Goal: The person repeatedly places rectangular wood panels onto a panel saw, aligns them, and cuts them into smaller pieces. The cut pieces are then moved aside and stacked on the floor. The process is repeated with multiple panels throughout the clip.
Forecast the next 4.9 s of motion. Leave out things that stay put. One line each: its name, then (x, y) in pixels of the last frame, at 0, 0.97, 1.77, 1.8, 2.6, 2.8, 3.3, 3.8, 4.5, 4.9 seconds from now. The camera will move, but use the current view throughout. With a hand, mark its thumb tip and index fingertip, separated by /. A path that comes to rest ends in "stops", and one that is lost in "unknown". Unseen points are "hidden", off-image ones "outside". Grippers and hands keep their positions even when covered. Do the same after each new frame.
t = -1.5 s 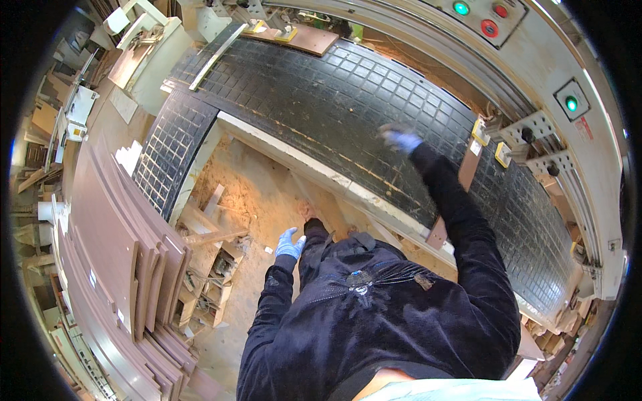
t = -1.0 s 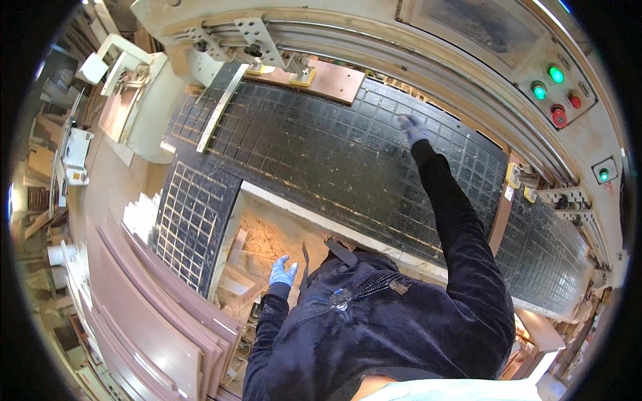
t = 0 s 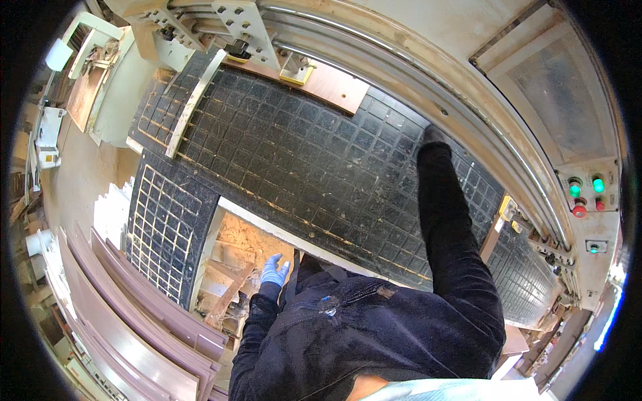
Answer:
wide brown wood panel with white label: (306, 82) (306, 82) (299, 79) (298, 80) (290, 192) (290, 154) (277, 98) (300, 81) (302, 69) (302, 69)
left hand: (289, 266)/(280, 257) (291, 264)/(282, 256) (290, 259)/(281, 250) (289, 258)/(280, 249) (212, 188)/(195, 179) (231, 161)/(207, 148) (303, 134)/(277, 110) (301, 97)/(277, 79) (318, 9)/outside (326, 211)/(327, 192)
right hand: (388, 114)/(389, 109) (395, 110)/(399, 97) (348, 107)/(346, 101) (348, 107)/(346, 102) (335, 213)/(332, 201) (354, 202)/(362, 183) (331, 156)/(343, 134) (346, 178)/(352, 156) (374, 241)/(382, 226) (429, 282)/(440, 277)

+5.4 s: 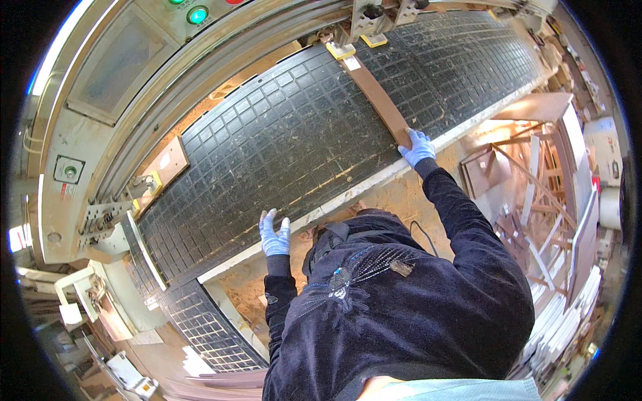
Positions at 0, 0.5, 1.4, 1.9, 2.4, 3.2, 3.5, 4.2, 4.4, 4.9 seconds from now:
narrow brown wood strip with white label: (382, 102) (355, 115) (378, 92) (382, 100) stops
narrow brown wood strip with white label: hidden hidden hidden hidden hidden outside outside outside outside (208, 378)
left hand: (286, 220)/(273, 211) (310, 230)/(296, 222) (312, 232)/(296, 225) (317, 230)/(302, 223) (321, 221)/(305, 215) (285, 295)/(272, 300) outside outside outside (252, 387)/(253, 369)
right hand: (402, 149)/(409, 129) (371, 182)/(369, 163) (383, 116)/(389, 98) (378, 98)/(382, 83) outside (322, 191)/(307, 184) (310, 201)/(294, 193) (310, 193)/(296, 181) (304, 198)/(292, 185) (313, 214)/(297, 195)

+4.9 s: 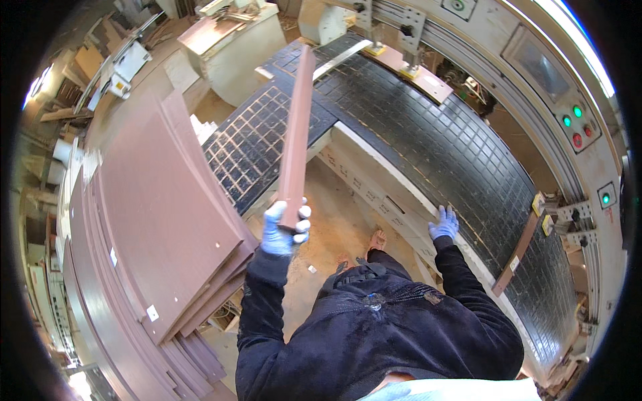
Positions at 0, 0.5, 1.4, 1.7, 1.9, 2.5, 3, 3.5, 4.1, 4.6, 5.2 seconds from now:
wide brown wood panel with white label: (409, 72) (409, 72) (409, 72) (409, 72) (409, 72) (409, 72) (409, 72) (410, 77) (405, 71) (406, 75) (428, 170)
narrow brown wood strip with white label: (297, 135) (335, 112) (324, 94) (326, 88) (325, 88) (324, 88) (324, 85) (327, 84) (326, 84) (326, 87) (334, 80)
left hand: (278, 201)/(302, 199) (325, 166)/(306, 152) (318, 113)/(310, 98) (319, 106)/(311, 93) (318, 106)/(311, 93) (318, 106)/(310, 93) (321, 99)/(316, 87) (321, 99)/(315, 86) (324, 98)/(318, 85) (324, 98)/(318, 85) (353, 78)/(349, 68)
right hand: (430, 225)/(442, 207) (433, 227)/(439, 207) (433, 203)/(441, 199) (432, 189)/(439, 186) (430, 172)/(437, 169) (431, 171)/(438, 169) (435, 162)/(439, 160) (434, 114)/(438, 106) (433, 112)/(440, 105) (429, 130)/(436, 122) (421, 248)/(428, 245)

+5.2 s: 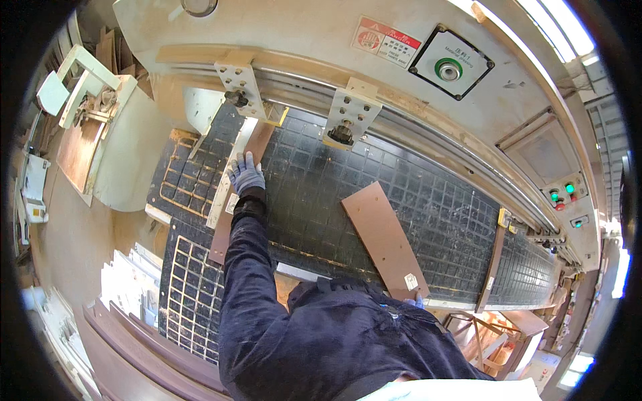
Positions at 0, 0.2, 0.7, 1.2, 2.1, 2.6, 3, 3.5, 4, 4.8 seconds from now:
wide brown wood panel with white label: (386, 243) (383, 240) (384, 242) (407, 292) (420, 389) outside outside stops
narrow brown wood strip with white label: (494, 267) (494, 267) (494, 267) (494, 267) (490, 270) (486, 254) (489, 259) (488, 255) (491, 262) (494, 314)
narrow brown wood strip with white label: (240, 188) (238, 179) stops
left hand: (260, 165)/(250, 153) (261, 153)/(250, 141) (373, 126)/(371, 96) (430, 131)/(449, 101) (473, 298)/(472, 277) (466, 282)/(469, 265) (468, 282)/(471, 268) (466, 280)/(467, 267) (469, 283)/(470, 273) (467, 334)/(473, 323)
right hand: (402, 306)/(406, 300) (403, 298)/(411, 291) (406, 290)/(405, 291) (393, 309)/(389, 302) (393, 386)/(387, 383) outside (453, 361)/(452, 355) (443, 370)/(438, 367) (432, 385)/(430, 383) (410, 395)/(407, 392)

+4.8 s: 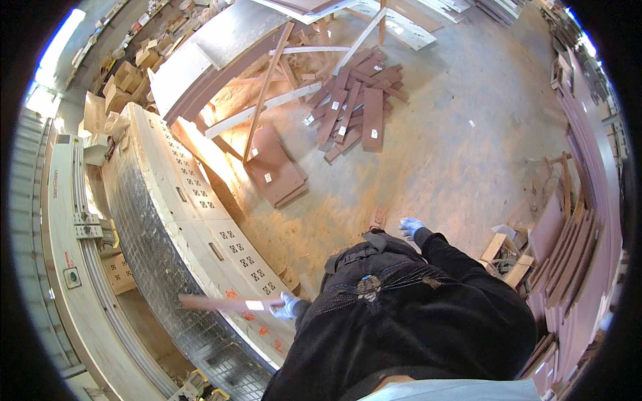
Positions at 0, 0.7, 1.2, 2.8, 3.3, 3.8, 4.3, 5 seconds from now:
narrow brown wood strip with white label: (236, 304) (323, 98) (335, 93) hidden hidden hidden hidden hidden
long narrow brown wood strip with white label: hidden hidden hidden (567, 366) (554, 383) (540, 391) outside (272, 358)
left hand: (282, 292)/(270, 304) (322, 140)/(307, 126) (318, 131)/(304, 122) (475, 288)/(490, 279) (534, 367)/(549, 359) (534, 369)/(544, 366) (465, 377)/(475, 386) (393, 377)/(389, 384)
right hand: (400, 220)/(400, 220) (425, 216)/(427, 215) (411, 191)/(410, 193) (344, 312)/(342, 310) (345, 306)/(343, 305) (408, 358)/(406, 353) outside (291, 337)/(281, 333)

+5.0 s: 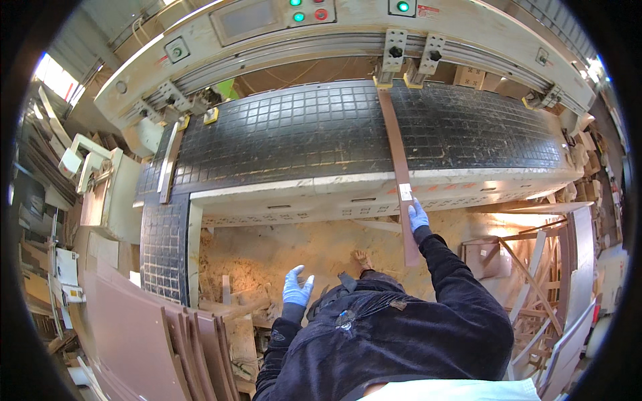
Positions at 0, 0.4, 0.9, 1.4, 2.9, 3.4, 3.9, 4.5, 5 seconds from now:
narrow brown wood strip with white label: (172, 163) (172, 163) (172, 163) (172, 163) (214, 169) (176, 177) (169, 161) stops
long narrow brown wood strip with white label: (401, 172) (406, 164) (398, 144) (398, 144) (398, 144) (398, 144) (398, 144) (398, 144) (406, 160)
left hand: (312, 279)/(301, 268) (323, 261)/(312, 251) (318, 253)/(306, 244) (299, 250)/(285, 246) (206, 199)/(195, 188) (180, 192)/(171, 186) (180, 155)/(169, 149) (193, 70)/(184, 58) (263, 199)/(262, 195)
right hand: (408, 206)/(412, 198) (415, 190)/(417, 183) (407, 52)/(408, 49) (401, 28)/(401, 21) (236, 170)/(225, 162) (213, 185)/(212, 175) (258, 204)/(262, 192) (291, 218)/(300, 208) (396, 229)/(413, 220)

